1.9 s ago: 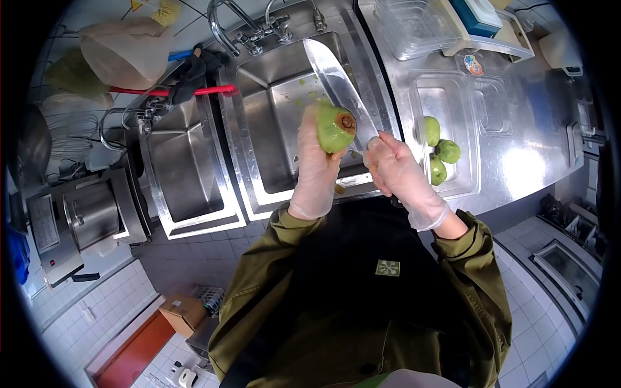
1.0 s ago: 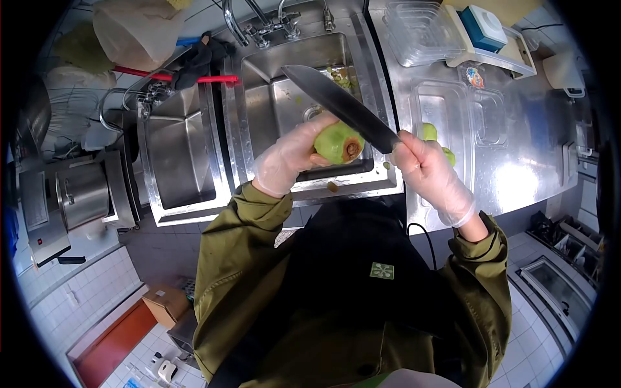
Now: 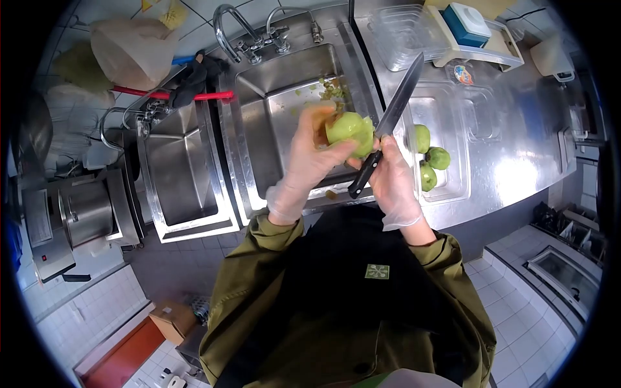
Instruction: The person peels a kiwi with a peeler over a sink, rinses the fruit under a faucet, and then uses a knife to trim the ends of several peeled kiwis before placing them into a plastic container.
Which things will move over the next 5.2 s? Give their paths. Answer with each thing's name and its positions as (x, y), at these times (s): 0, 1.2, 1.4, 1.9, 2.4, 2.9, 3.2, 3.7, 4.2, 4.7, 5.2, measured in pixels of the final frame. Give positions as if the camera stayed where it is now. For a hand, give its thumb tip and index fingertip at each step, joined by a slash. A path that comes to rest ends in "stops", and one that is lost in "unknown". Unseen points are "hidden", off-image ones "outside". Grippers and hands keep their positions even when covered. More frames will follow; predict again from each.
large kitchen knife with black handle: (390, 119) (334, 146) (330, 147) (300, 134) (302, 122) (301, 122) (310, 117) (424, 133) (445, 157) (437, 141) (437, 141)
peeled green kiwi: (350, 134) (302, 146) (304, 144) (290, 139) (279, 141) (294, 153) (298, 152) (304, 152) (417, 156) (445, 176) (442, 176)
left hand: (349, 137)/(333, 109) (290, 140)/(299, 130) (293, 140)/(303, 131) (279, 134)/(287, 123) (261, 130)/(292, 135) (278, 137)/(303, 139) (283, 137)/(300, 138) (297, 137)/(306, 139) (419, 146)/(421, 148) (448, 183)/(441, 167) (434, 180)/(428, 167)
right hand: (389, 137)/(373, 134) (358, 153)/(359, 146) (356, 154)/(356, 148) (327, 141)/(326, 136) (324, 130)/(326, 129) (306, 132)/(312, 139) (310, 132)/(313, 135) (433, 162)/(430, 151) (456, 188)/(457, 177) (461, 174)/(445, 162) (459, 173)/(446, 163)

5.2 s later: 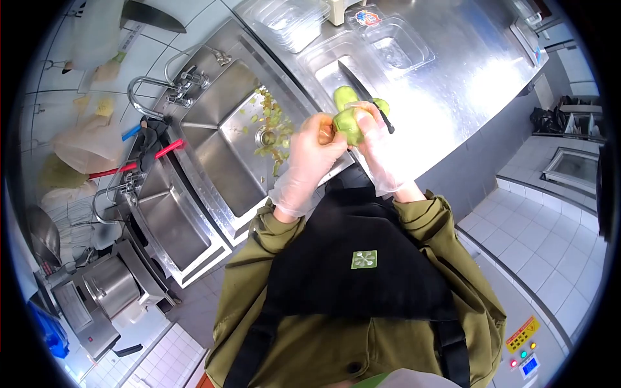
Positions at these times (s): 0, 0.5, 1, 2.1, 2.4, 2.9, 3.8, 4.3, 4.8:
peeled green kiwi: (350, 126) (299, 129) (279, 126) (281, 113) (290, 108) (289, 115) (402, 51) (390, 46) (390, 46)
left hand: (344, 135)/(332, 125) (287, 138)/(278, 128) (267, 129)/(262, 124) (257, 109)/(268, 117) (270, 112)/(275, 114) (282, 124)/(276, 123) (258, 149)/(251, 150) (276, 150)/(272, 142) (287, 146)/(285, 137)
right hand: (363, 114)/(350, 111) (297, 115)/(291, 113) (285, 108)/(276, 112) (272, 109)/(275, 97) (283, 98)/(286, 94) (280, 111)/(284, 98) (397, 46)/(401, 41) (346, 107)/(335, 92) (342, 102)/(340, 94)

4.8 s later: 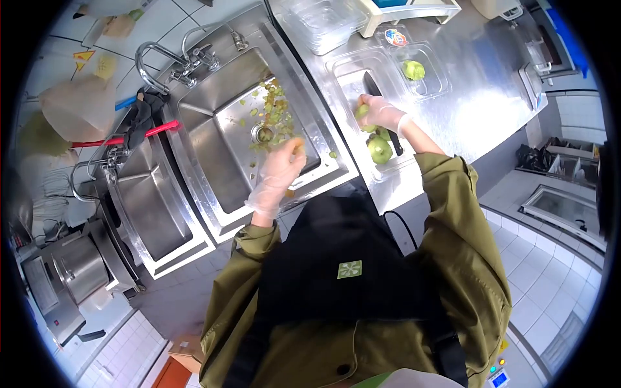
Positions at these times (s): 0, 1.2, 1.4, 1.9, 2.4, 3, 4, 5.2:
large kitchen knife with black handle: (378, 99) (379, 115) (378, 114) (315, 137) (251, 148) (249, 152) (223, 137) (237, 148)
peeled green kiwi: (366, 116) (335, 132) (307, 128) (245, 136) (226, 146) (222, 149) (220, 155) (221, 158)
left hand: (304, 149)/(302, 140) (321, 120)/(331, 118) (290, 120)/(302, 112) (226, 135)/(243, 124) (205, 147)/(220, 133) (204, 148)/(215, 137) (207, 156)/(228, 147) (205, 154)/(227, 142)
right hand: (363, 115)/(360, 107) (385, 137)/(390, 131) (397, 144)/(401, 136) (312, 156)/(312, 148) (282, 162)/(288, 156) (278, 164)/(287, 156) (246, 153)/(254, 155) (263, 156)/(271, 149)

